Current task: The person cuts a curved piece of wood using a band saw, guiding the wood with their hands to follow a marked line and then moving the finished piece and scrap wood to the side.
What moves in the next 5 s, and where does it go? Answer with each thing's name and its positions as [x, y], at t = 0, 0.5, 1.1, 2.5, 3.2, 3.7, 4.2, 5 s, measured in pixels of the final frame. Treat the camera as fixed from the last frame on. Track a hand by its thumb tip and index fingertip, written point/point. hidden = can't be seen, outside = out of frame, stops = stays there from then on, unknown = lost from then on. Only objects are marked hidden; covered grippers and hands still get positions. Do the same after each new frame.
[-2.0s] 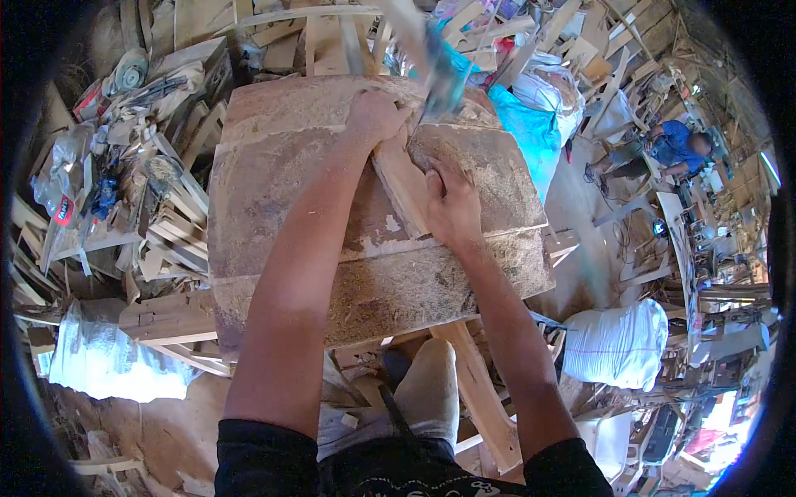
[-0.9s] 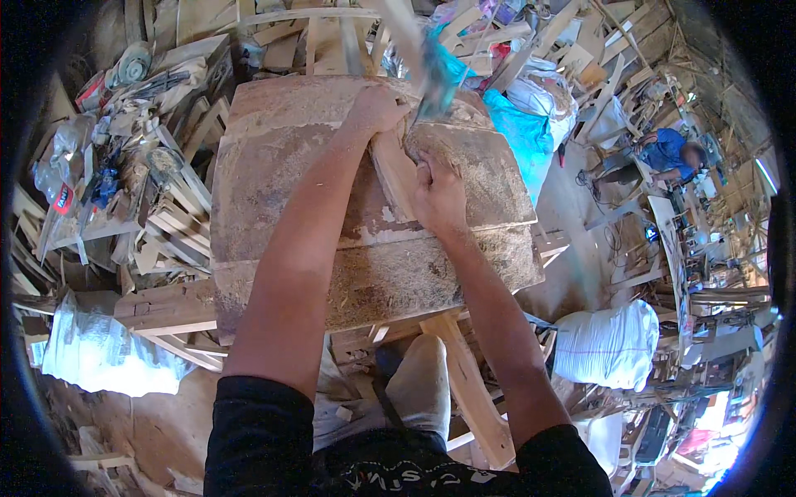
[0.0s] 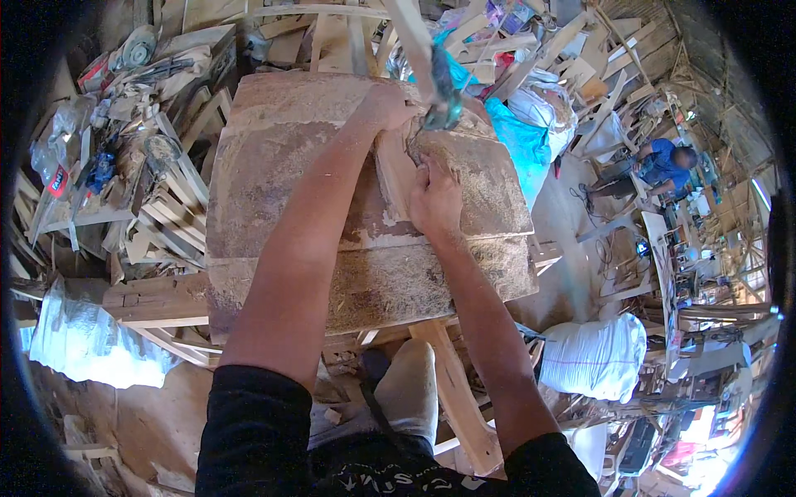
curved wooden block: [396, 164] [391, 158] [394, 159] [388, 150] [392, 147] [391, 155] [393, 154] [394, 149]
left hand: [415, 110]/[399, 102] [410, 105]/[401, 97] [422, 108]/[404, 97] [415, 102]/[413, 94] [420, 106]/[410, 96] [409, 128]/[394, 99] [410, 122]/[397, 95] [410, 117]/[407, 87]
right hand: [421, 171]/[423, 156] [416, 168]/[418, 153] [420, 166]/[424, 151] [405, 169]/[417, 154] [415, 166]/[424, 153] [419, 184]/[424, 169] [421, 201]/[418, 193] [421, 198]/[416, 188]

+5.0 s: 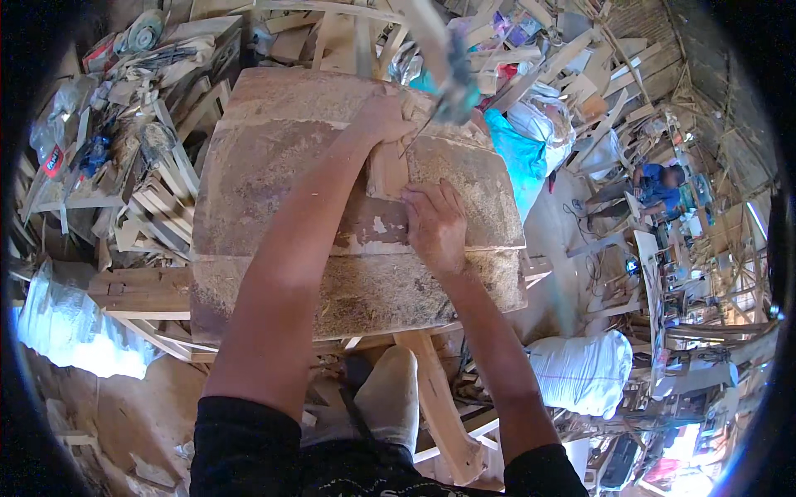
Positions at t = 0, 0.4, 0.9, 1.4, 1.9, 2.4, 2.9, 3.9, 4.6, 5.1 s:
right hand: [413, 206]/[408, 196] [410, 200]/[406, 192] [411, 198]/[406, 189] [408, 200]/[402, 186] [409, 204]/[404, 188] [403, 190]/[399, 180] [399, 202]/[398, 182] [370, 207]/[383, 168] [369, 207]/[385, 160] [372, 205]/[386, 160]

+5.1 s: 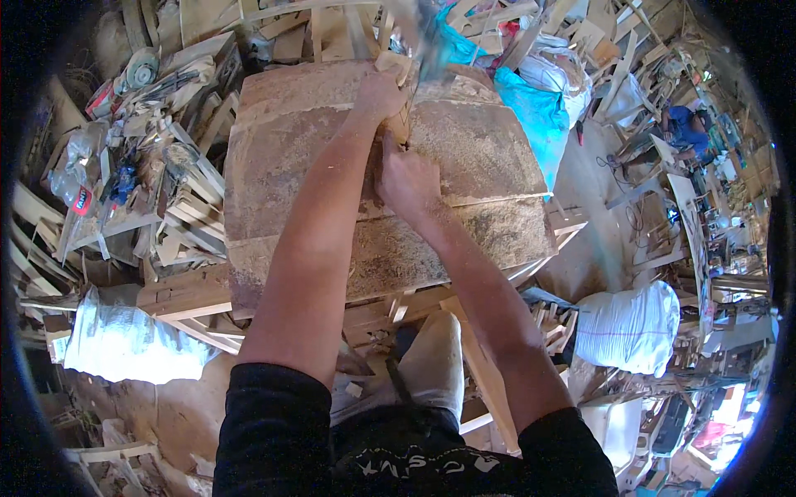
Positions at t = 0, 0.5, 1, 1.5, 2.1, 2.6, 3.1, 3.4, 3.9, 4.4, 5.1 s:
curved wooden block: [397, 123] [391, 122] [387, 121] [386, 123] [357, 112] [353, 107] [359, 112] [358, 103] [308, 144] [295, 156] [294, 151]
thin curved wood strip: hidden hidden hidden hidden hidden hidden hidden hidden [323, 152] [323, 152] [343, 159]
left hand: [409, 91]/[396, 72] [403, 88]/[387, 76] [399, 86]/[387, 70] [396, 87]/[385, 76] [383, 81]/[371, 73] [384, 78]/[371, 68] [389, 77]/[375, 62] [374, 82]/[360, 63] [310, 128]/[305, 106] [302, 223]/[275, 177] [304, 201]/[297, 186]
right hand: [388, 173]/[394, 130] [384, 170]/[389, 130] [380, 163]/[386, 135] [377, 162]/[380, 150] [476, 221]/[487, 203] [472, 221]/[485, 208] [471, 224]/[478, 211] [493, 220]/[495, 211] [491, 210]/[493, 204] [490, 207]/[490, 204] [495, 219]/[493, 211]

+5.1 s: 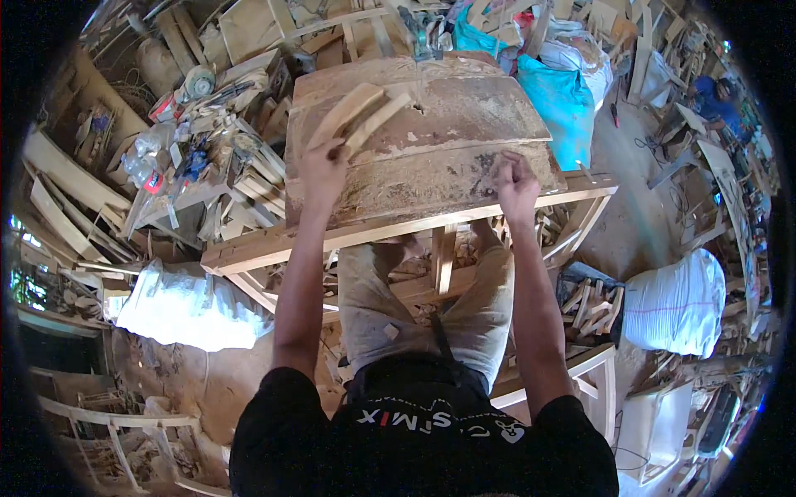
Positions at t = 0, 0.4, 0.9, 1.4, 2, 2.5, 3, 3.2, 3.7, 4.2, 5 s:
curved wooden block: [342, 116] [342, 116] [342, 116] [342, 116] [342, 116] [338, 120] [437, 190] [464, 238] [482, 172] [447, 157] [434, 157]
thin curved wood strip: [376, 122] [440, 219] [449, 261] [468, 257] [535, 294] [513, 272] hidden hidden hidden hidden hidden
left hand: [348, 153]/[343, 143] [367, 243]/[367, 230] [414, 251]/[410, 229] [426, 243]/[429, 221] [346, 184]/[349, 169] [336, 156]/[317, 129] [391, 213]/[399, 176] [420, 235]/[442, 210] [363, 191]/[355, 162] [386, 106]/[380, 92] [408, 99]/[396, 80]
right hand: [504, 162]/[503, 157] [543, 213]/[496, 202] [502, 268]/[502, 244] [510, 274]/[508, 260] [533, 288]/[532, 293] [508, 281]/[512, 278] [545, 235]/[551, 205] [492, 268]/[494, 250] [494, 203]/[502, 188] [443, 230]/[451, 172] [412, 215]/[427, 152]

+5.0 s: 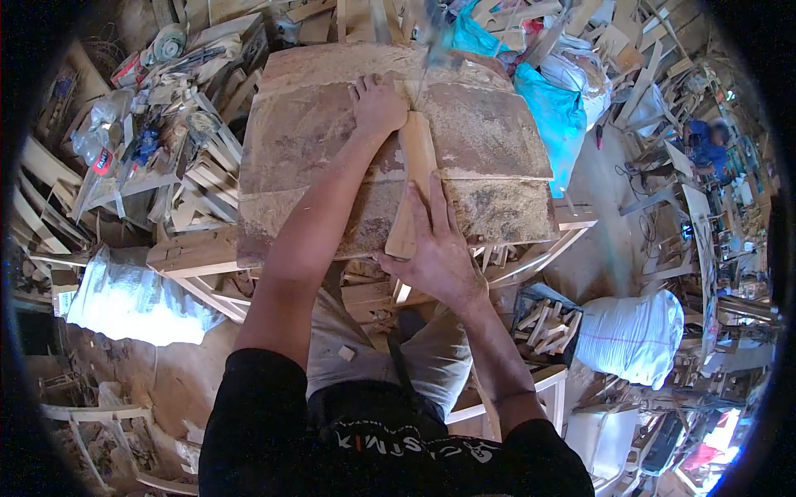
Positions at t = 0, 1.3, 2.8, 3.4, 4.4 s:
curved wooden block: [419, 178] [427, 170] [430, 164] [428, 164] [428, 157]
left hand: [398, 97]/[388, 72] [401, 89]/[392, 73] [404, 86]/[388, 72] stops
right hand: [387, 253]/[417, 181] [396, 246]/[433, 168] [402, 236]/[436, 160] [402, 232]/[435, 158] [396, 225]/[431, 154]

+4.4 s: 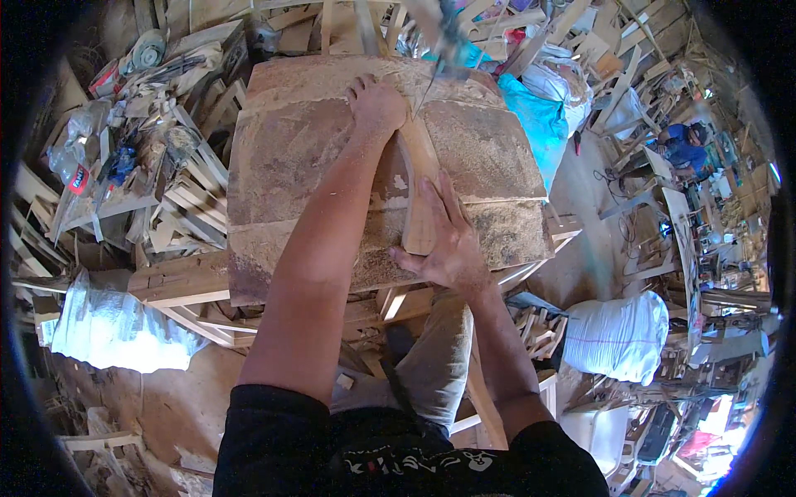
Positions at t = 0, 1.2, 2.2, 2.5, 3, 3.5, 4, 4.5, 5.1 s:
curved wooden block: [422, 178] [423, 180] [417, 176] [417, 176] [417, 174] [415, 171] [415, 168] [417, 162] [415, 160]
right hand: [395, 253]/[430, 178] [394, 247]/[430, 178] [390, 242]/[424, 171] [393, 241]/[426, 171] [392, 238]/[426, 169] [392, 236]/[425, 168] [387, 234]/[422, 164] [385, 231]/[423, 163] [386, 225]/[421, 158]

